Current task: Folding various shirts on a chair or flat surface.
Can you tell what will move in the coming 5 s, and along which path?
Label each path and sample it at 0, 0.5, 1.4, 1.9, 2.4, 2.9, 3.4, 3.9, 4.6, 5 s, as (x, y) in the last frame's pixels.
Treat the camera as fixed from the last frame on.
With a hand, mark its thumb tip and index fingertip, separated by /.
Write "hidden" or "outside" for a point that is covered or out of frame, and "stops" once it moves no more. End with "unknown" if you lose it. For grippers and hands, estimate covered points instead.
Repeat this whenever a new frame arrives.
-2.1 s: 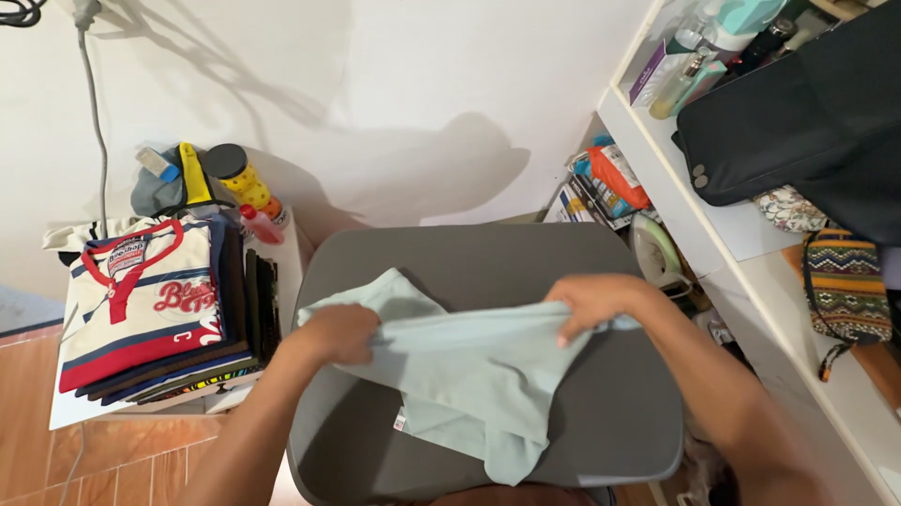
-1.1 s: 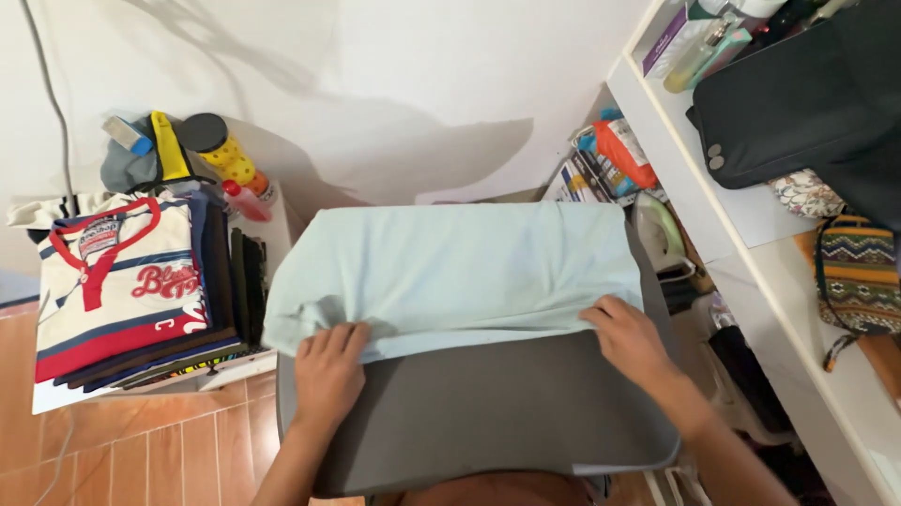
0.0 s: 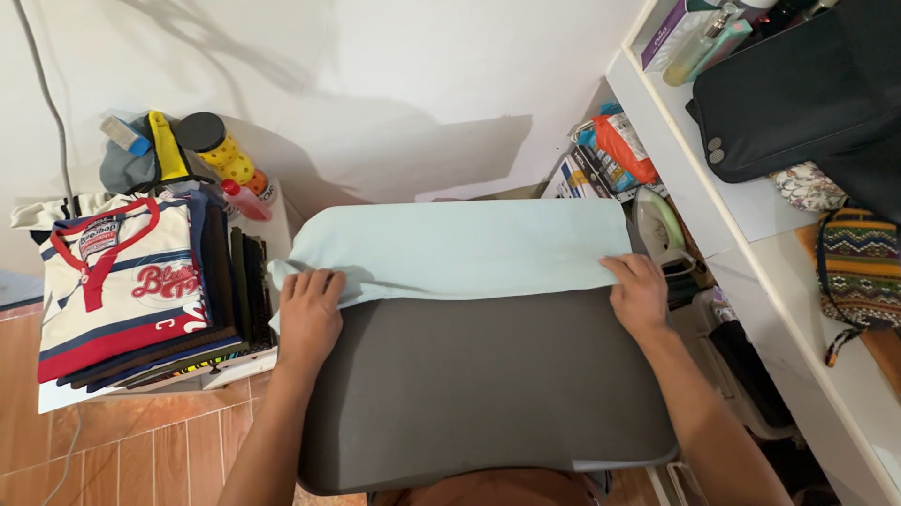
light mint-blue T-shirt: (458, 250) (457, 274) (454, 272) (458, 271) (458, 271) (453, 273) (454, 269) (457, 272) (458, 303) (460, 278)
left hand: (328, 298)/(341, 275) (321, 372)/(342, 347) (345, 270)/(310, 237) (398, 244)/(373, 207) (463, 321)/(447, 275) (371, 342)/(375, 329) (378, 356)/(378, 336) (319, 366)/(324, 339) (283, 445)/(316, 408) (278, 341)/(297, 320)
right hand: (620, 283)/(603, 262) (654, 321)/(636, 315) (587, 250)/(616, 226) (521, 232)/(536, 199) (479, 309)/(478, 269) (472, 355)/(482, 297) (559, 317)/(539, 290) (641, 324)/(625, 310) (658, 387)/(641, 375) (666, 325)/(651, 314)

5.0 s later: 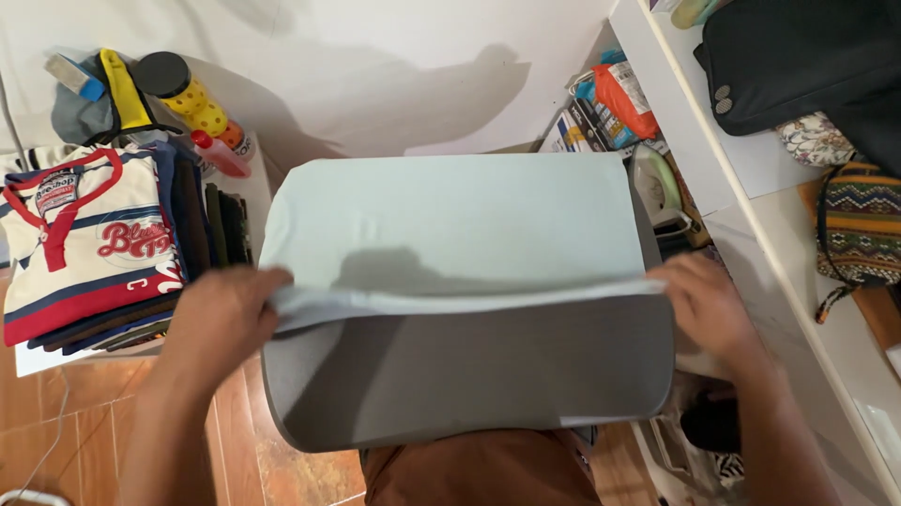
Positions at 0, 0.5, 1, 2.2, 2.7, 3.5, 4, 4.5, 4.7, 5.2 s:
light mint-blue T-shirt: (453, 239) (457, 230) (459, 230) (467, 260) (475, 273) (467, 261) (450, 275) (458, 264) (452, 254) (452, 258)
left hand: (265, 304)/(284, 282) (308, 227)/(309, 220) (410, 248)/(397, 207) (446, 321)/(433, 274) (288, 370)/(233, 356) (250, 326)/(252, 327) (235, 331)/(219, 322) (340, 315)/(320, 274) (368, 320)/(353, 275) (397, 308)/(380, 262)
right hand: (664, 287)/(649, 276) (621, 236)/(618, 222) (567, 241)/(573, 211) (466, 337)/(473, 281) (352, 283)/(347, 239) (363, 246)/(360, 225) (370, 328)/(333, 329) (411, 307)/(380, 300) (418, 304)/(401, 281) (570, 279)/(584, 241)

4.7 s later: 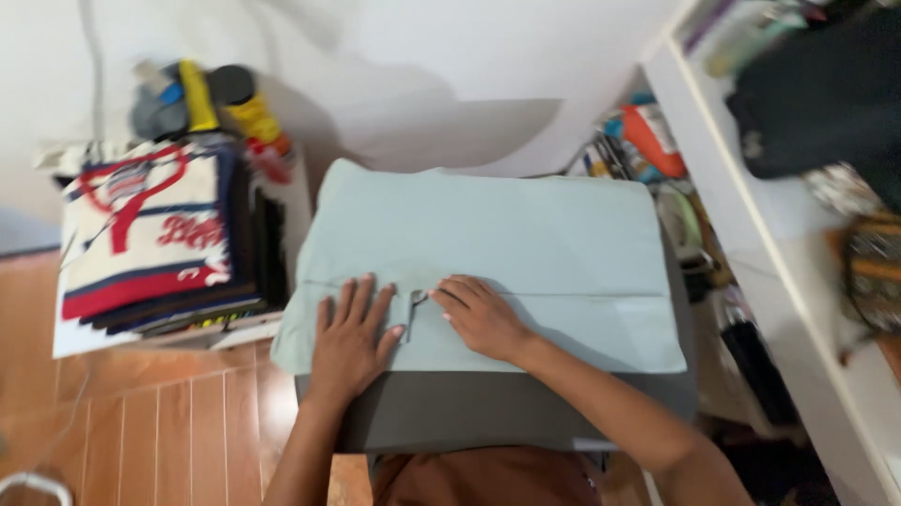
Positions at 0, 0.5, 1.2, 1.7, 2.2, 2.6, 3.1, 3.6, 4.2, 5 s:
light mint-blue T-shirt: (486, 270) (484, 274) (484, 292) (481, 288) (481, 288) (482, 295) (490, 294) (481, 305) stops
left hand: (400, 328)/(390, 284) (428, 319)/(414, 273) (483, 292)/(490, 250) (468, 262)/(464, 217) (427, 220)/(406, 186) (437, 196)/(436, 165) (417, 193)/(420, 185) (388, 294)/(409, 275) (391, 326)/(407, 306) (523, 327)/(524, 281)
right hand: (447, 316)/(433, 293) (593, 303)/(608, 268) (493, 291)/(501, 248) (534, 248)/(545, 216) (568, 228)/(593, 200) (563, 216)/(574, 188) (623, 213)/(621, 209) (647, 305)/(631, 296) (656, 331)/(636, 317) (599, 298)/(605, 259)

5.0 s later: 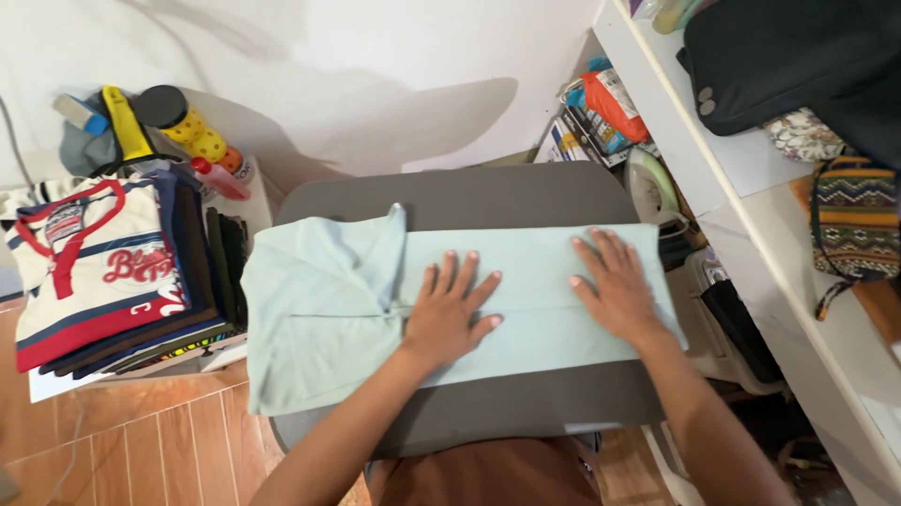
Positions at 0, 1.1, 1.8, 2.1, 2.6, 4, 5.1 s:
light mint-blue T-shirt: (453, 306) (457, 315) (462, 320) (444, 323) (440, 329) (450, 311) (460, 308)
left hand: (498, 320)/(496, 273) (385, 318)/(376, 317) (279, 242)/(287, 232) (301, 301)/(295, 285) (402, 399)/(358, 329) (400, 315)/(377, 276) (417, 284)/(409, 246)
right hand: (575, 280)/(577, 240) (408, 327)/(378, 281) (418, 339)/(395, 327) (427, 346)/(398, 346) (415, 334)/(392, 329) (415, 316)/(404, 296) (599, 245)/(617, 215)

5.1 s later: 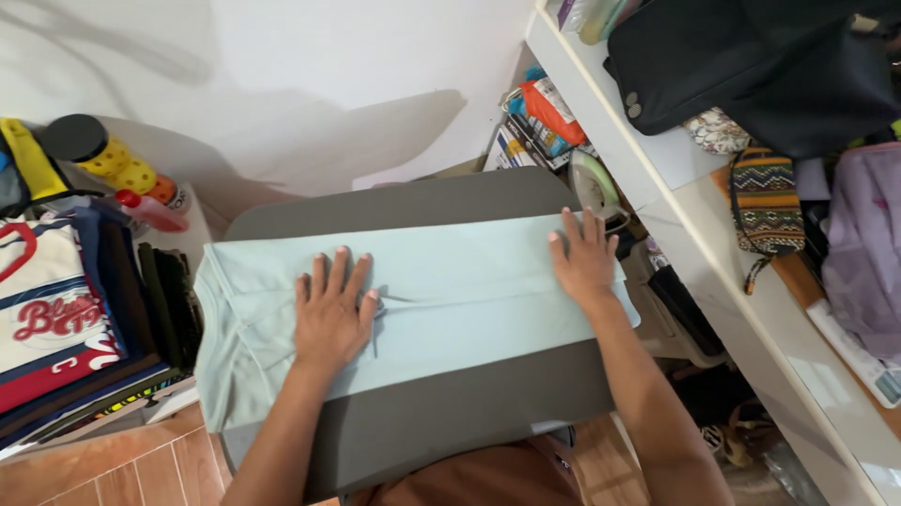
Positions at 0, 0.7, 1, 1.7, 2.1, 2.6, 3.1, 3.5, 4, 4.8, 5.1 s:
light mint-blue T-shirt: (415, 306) (415, 306) (402, 309) (414, 293) (367, 292) (365, 293) (371, 296) stops
left hand: (374, 293)/(363, 257) (441, 321)/(436, 279) (518, 334)/(508, 283) (501, 288)/(488, 268) (420, 277)/(425, 279) (419, 278)/(408, 251) (435, 286)/(412, 244) (434, 285)/(412, 241) (436, 288)/(414, 244) stops
right hand: (546, 239)/(560, 210) (541, 298)/(558, 262) (588, 274)/(612, 261) (564, 260)/(572, 242) (425, 295)/(424, 265) (465, 288)/(463, 270) (477, 251)/(505, 215) (472, 268)/(498, 230) (482, 224)/(483, 218) (470, 255)/(492, 218) (461, 292)/(475, 251)

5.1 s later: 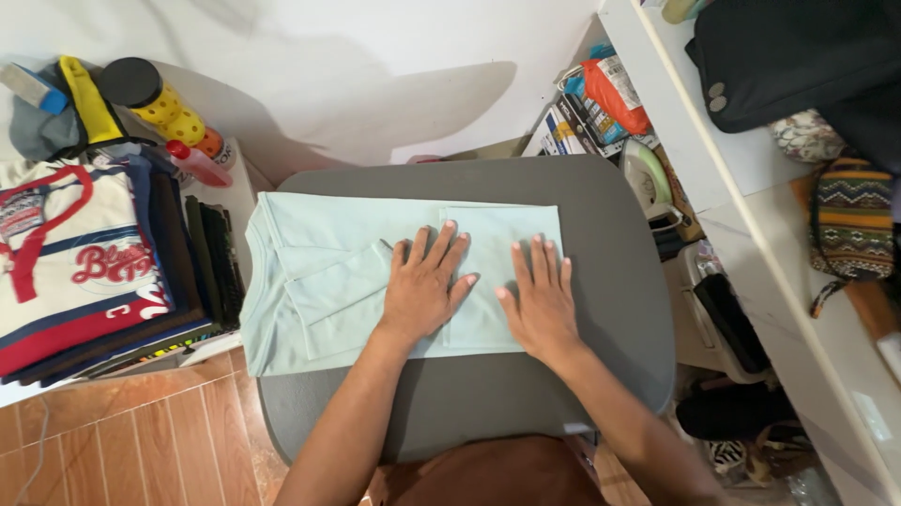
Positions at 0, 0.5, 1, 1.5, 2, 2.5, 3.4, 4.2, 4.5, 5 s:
light mint-blue T-shirt: (408, 281) (408, 281) (494, 282) (478, 282) (436, 284) (435, 283) (425, 283) stops
left hand: (473, 279)/(462, 236) (473, 281)/(462, 240) (474, 287)/(465, 243) (418, 264)/(409, 245) (385, 260)/(367, 249) (367, 282)/(348, 242) (405, 245)/(382, 203) (425, 312)/(404, 258) (410, 277)/(397, 233) (399, 253)/(386, 217)
right hand: (500, 288)/(520, 246) (544, 282)/(577, 245) (618, 262)/(613, 246) (557, 256)/(552, 236) (428, 299)/(424, 268) (458, 292)/(462, 261) (430, 248)/(445, 206) (436, 320)/(440, 268) (425, 299)/(425, 254) (429, 255)/(437, 212)

